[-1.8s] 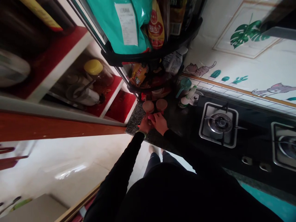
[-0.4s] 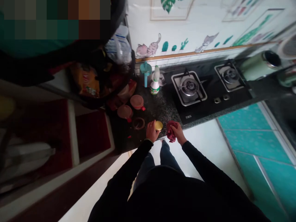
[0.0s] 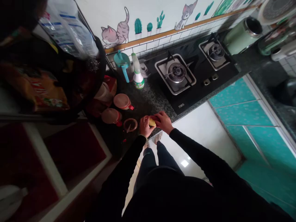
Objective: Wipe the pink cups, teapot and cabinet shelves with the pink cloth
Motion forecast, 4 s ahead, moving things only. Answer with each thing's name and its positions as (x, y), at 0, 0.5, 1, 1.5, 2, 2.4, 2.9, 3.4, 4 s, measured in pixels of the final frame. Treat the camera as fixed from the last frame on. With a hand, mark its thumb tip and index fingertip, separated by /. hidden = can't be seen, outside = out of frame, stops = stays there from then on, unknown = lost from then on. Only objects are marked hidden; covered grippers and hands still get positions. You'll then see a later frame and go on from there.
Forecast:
pink cloth: (156, 118) (158, 130) (158, 116) (157, 118) (159, 124) (159, 122) (162, 117) (161, 123) (162, 119)
yellow jar lid: (152, 122) (154, 120) (154, 122) (154, 122) (156, 119) stops
left hand: (154, 126)/(151, 117) (154, 125)/(152, 116) (154, 126)/(154, 117) (156, 125)/(154, 116) (155, 125)/(154, 115) (156, 124)/(153, 116) (158, 122)/(161, 113) (158, 123)/(159, 114) (158, 124)/(156, 113)
right hand: (154, 119)/(153, 116) (160, 129)/(158, 127) (158, 118)/(155, 115) (159, 121)/(156, 118) (159, 122)/(156, 121) (161, 124)/(158, 121) (162, 120)/(159, 118) stops

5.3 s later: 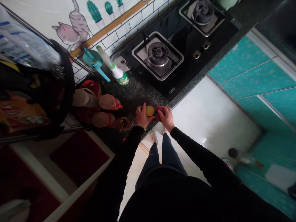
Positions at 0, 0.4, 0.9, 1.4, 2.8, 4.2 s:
pink cloth: (160, 113) (148, 108) (153, 107) stops
right hand: (159, 112)/(159, 109) (147, 108)/(146, 107) (151, 106)/(151, 106) (151, 106)/(151, 106) (153, 108)/(153, 108) (150, 107)/(148, 105)

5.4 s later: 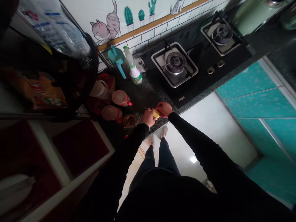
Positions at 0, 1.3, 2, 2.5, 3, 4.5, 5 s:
pink cloth: (161, 112) (159, 111) (162, 114) (160, 117) (160, 117) (161, 114) (162, 117)

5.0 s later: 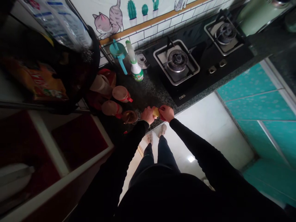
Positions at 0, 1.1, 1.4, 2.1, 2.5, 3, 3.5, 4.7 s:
pink cloth: (162, 114) (160, 113) (161, 116) (156, 111) (154, 112) (156, 115) (163, 120) (159, 113)
right hand: (160, 110)/(159, 109) (158, 109)/(158, 109) (159, 112)/(159, 112) (154, 111)/(154, 111) (155, 111)/(154, 111) (154, 113)/(154, 114) (161, 117)/(161, 116) (157, 108)/(158, 109)

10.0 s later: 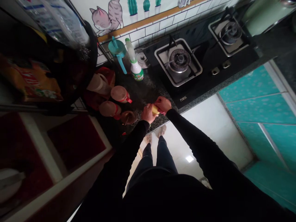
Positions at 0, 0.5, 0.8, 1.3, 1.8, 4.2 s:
pink cloth: (160, 107) (162, 120) (162, 103) (161, 104) (161, 106) (159, 107)
yellow jar lid: (155, 110) (157, 109) (151, 113) (128, 118) (130, 120) hidden
pink lidded cup with red handle: (109, 109) (109, 109) (109, 109) (109, 109) (109, 109) (145, 110)
left hand: (157, 115)/(155, 106) (157, 114)/(156, 103) (152, 117)/(145, 105) (131, 122)/(123, 111) (135, 125)/(125, 114) (151, 115)/(136, 102)
right hand: (156, 103)/(157, 103) (159, 117)/(161, 117) (159, 105)/(162, 100) (159, 106)/(160, 100) (159, 108)/(161, 101) (160, 105)/(159, 100)

